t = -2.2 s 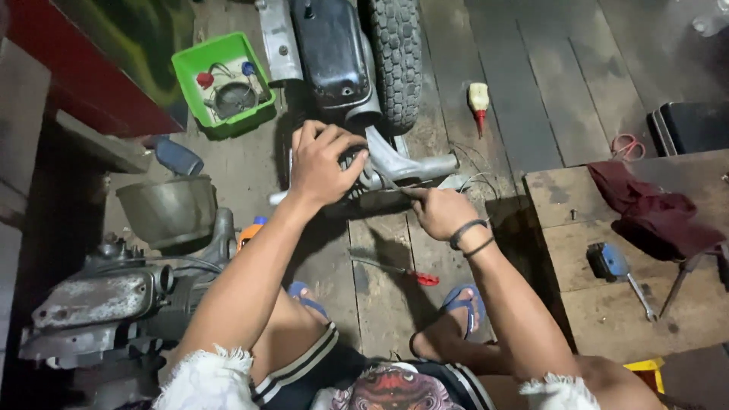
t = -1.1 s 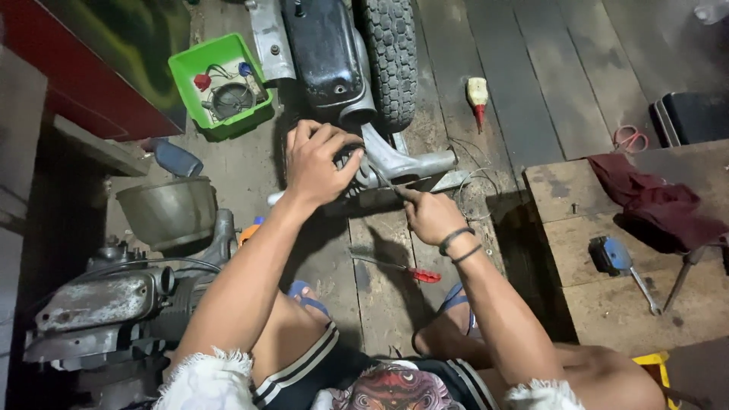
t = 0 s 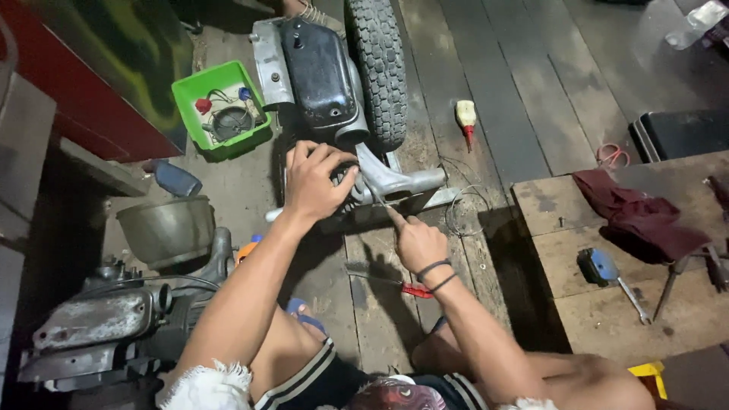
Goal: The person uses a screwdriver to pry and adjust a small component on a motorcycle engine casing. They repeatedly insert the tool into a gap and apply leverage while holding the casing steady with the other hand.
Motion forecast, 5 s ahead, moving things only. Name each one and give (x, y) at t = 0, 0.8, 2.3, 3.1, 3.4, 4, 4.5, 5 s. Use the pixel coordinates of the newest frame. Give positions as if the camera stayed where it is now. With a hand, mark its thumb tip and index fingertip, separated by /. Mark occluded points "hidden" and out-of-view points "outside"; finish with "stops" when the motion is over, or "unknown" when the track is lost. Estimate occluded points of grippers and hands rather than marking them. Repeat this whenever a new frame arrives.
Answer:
long metal screwdriver: (385, 205) (397, 194) (388, 199) (384, 200) stops
right hand: (404, 233)/(389, 212) (419, 216)/(409, 207) (409, 226)/(416, 224) (401, 223)/(395, 211) (403, 228)/(392, 211) (401, 231)/(391, 217) (399, 231)/(388, 215) (394, 228)/(385, 212)

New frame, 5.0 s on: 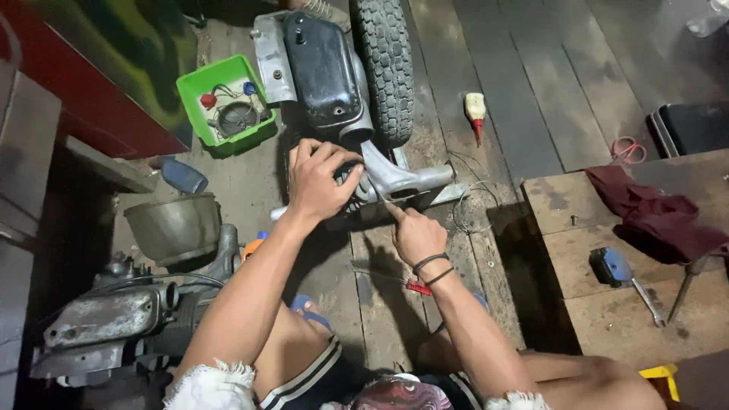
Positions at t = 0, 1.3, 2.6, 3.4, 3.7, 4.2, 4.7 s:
long metal screwdriver: (385, 202) (429, 201) (425, 205) (415, 208) (404, 210) (405, 214) (400, 199)
left hand: (360, 169)/(358, 160) outside (352, 179)/(348, 152) (345, 166)/(341, 144) stops
right hand: (399, 226)/(389, 210) (461, 233)/(452, 210) (436, 228)/(435, 217) (426, 236)/(422, 220) (414, 234)/(410, 222) (413, 240)/(411, 231) (410, 215)/(405, 204)

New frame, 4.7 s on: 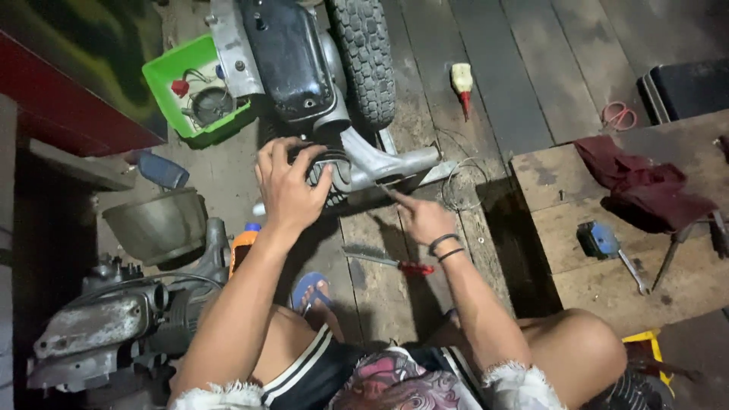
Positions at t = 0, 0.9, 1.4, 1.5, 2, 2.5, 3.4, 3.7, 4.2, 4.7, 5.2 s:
long metal screwdriver: (392, 194) (411, 201) (409, 206) (415, 202) (416, 202) (409, 208) (402, 204) (408, 200) (409, 204) (399, 189) (391, 185)
right hand: (403, 210)/(398, 198) (423, 217)/(421, 211) (417, 225)/(416, 222) (424, 225)/(421, 220) (422, 222)/(422, 221) (417, 225)/(413, 230) (406, 215)/(407, 213) (418, 213)/(422, 217) (417, 225)/(418, 215) (400, 196)/(403, 195) (392, 191)/(397, 190)

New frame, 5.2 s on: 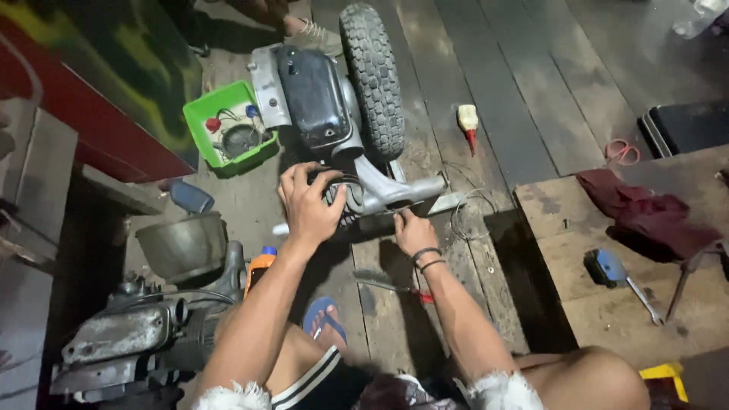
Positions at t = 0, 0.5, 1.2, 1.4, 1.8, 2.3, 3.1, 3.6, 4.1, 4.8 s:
long metal screwdriver: (395, 212) (397, 213) (391, 211) (389, 211) (392, 212) (402, 217) (398, 217) (431, 226) (404, 223) (393, 209)
right hand: (396, 218)/(401, 218) (398, 219)/(400, 218) (390, 214)/(392, 216) (390, 214)/(392, 217) (391, 215)/(395, 217) (404, 222)/(406, 229) (400, 226)/(406, 230) (447, 242)/(459, 248) (407, 232)/(411, 234) (391, 213)/(397, 221)

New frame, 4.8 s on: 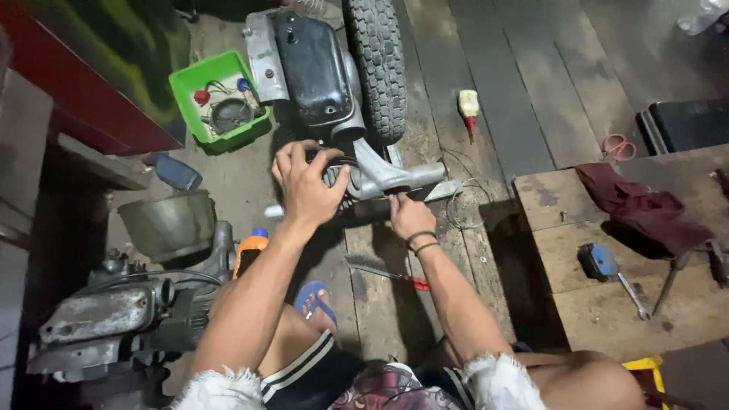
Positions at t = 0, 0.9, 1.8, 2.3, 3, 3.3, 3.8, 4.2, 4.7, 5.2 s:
long metal screwdriver: (394, 196) (402, 203) (408, 220) (421, 218) (444, 222) (418, 228) (439, 215) (410, 208) (423, 204) (402, 203)
right hand: (392, 200)/(397, 208) (406, 208)/(412, 217) (422, 241)/(424, 245) (430, 233)/(435, 240) (461, 236)/(481, 248) (443, 242)/(452, 243) (457, 236)/(463, 242) (413, 216)/(416, 218) (430, 215)/(433, 212) (400, 209)/(404, 210)

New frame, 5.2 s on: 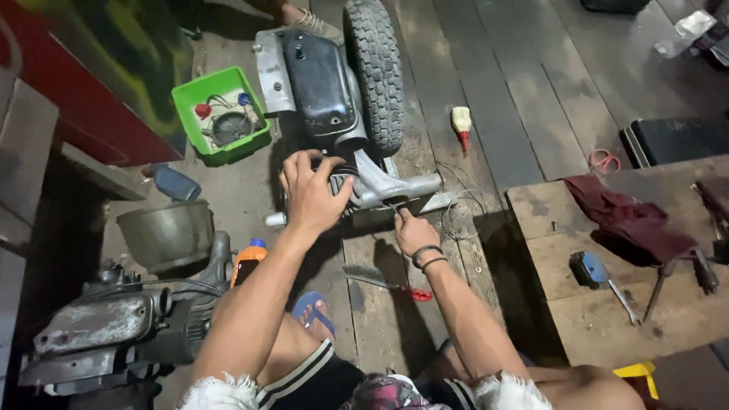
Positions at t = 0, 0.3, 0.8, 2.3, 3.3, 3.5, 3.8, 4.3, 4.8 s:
long metal screwdriver: (398, 212) (414, 226) (402, 214) (453, 219) (440, 221) stops
right hand: (396, 217)/(400, 219) (423, 238)/(424, 241) (404, 221)/(405, 223) (457, 236)/(455, 241) (449, 242)/(446, 245) stops

